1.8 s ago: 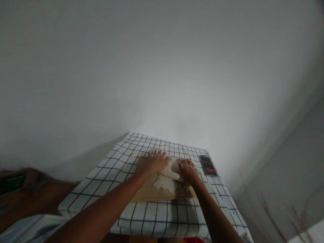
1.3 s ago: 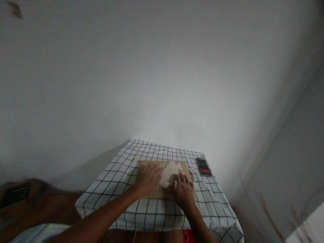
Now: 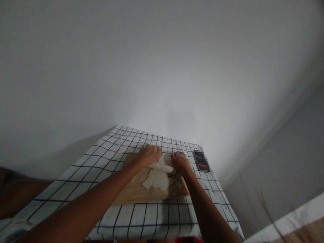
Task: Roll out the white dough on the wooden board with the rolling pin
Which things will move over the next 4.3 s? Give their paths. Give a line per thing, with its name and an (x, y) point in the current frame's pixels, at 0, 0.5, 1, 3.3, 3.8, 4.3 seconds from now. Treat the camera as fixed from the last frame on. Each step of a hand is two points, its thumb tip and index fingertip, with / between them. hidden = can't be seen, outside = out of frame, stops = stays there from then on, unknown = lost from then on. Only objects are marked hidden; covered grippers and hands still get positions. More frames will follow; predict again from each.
wooden rolling pin: (163, 167) (160, 175) (158, 178) (161, 169) (161, 172) (160, 173)
left hand: (158, 151)/(157, 152) (155, 162)/(158, 158) (152, 170)/(155, 166) (158, 154)/(156, 156) (156, 161)/(159, 158) (155, 163)/(158, 161)
right hand: (173, 158)/(172, 157) (172, 165)/(171, 164) (171, 174)/(169, 171) (173, 161)/(172, 157) (173, 168)/(171, 164) (173, 168)/(170, 166)

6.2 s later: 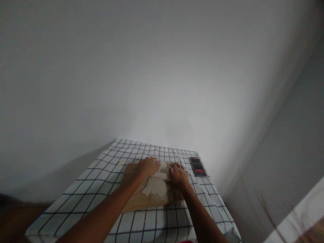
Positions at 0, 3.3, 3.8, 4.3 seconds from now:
left hand: (158, 163)/(156, 164) (161, 158)/(156, 161) (158, 162)/(157, 163) (156, 170)/(158, 165)

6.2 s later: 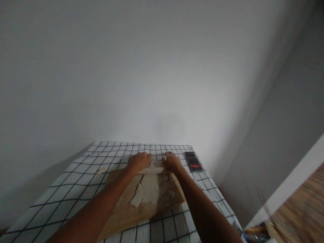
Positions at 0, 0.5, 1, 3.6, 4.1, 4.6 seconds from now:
wooden rolling pin: (152, 170) (154, 174) (155, 179) (154, 177) (153, 182) (153, 186)

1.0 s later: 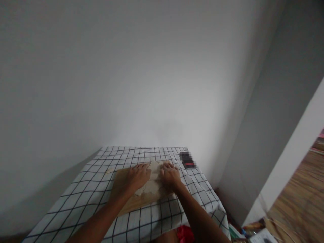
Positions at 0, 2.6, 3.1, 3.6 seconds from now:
left hand: (148, 170)/(149, 166) (147, 168)/(148, 165) (144, 180)/(150, 174) (145, 184)/(151, 178)
right hand: (162, 170)/(160, 167) (161, 168)/(160, 166) (161, 174)/(160, 172) (162, 178)/(159, 174)

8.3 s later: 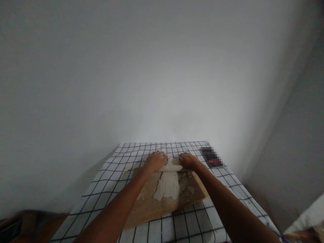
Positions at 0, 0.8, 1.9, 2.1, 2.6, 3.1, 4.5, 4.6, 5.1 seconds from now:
wooden rolling pin: (171, 168) (172, 175) (172, 182) (172, 178) stops
left hand: (166, 156)/(165, 159) (164, 169)/(167, 165) (165, 178)/(167, 175) (166, 170)/(167, 169) (165, 166)/(166, 166) stops
right hand: (181, 161)/(180, 161) (182, 169)/(180, 167) (181, 176)/(178, 173) (181, 169)/(179, 169) (183, 167)/(181, 166) (184, 168)/(182, 167) (182, 169)/(179, 167) stops

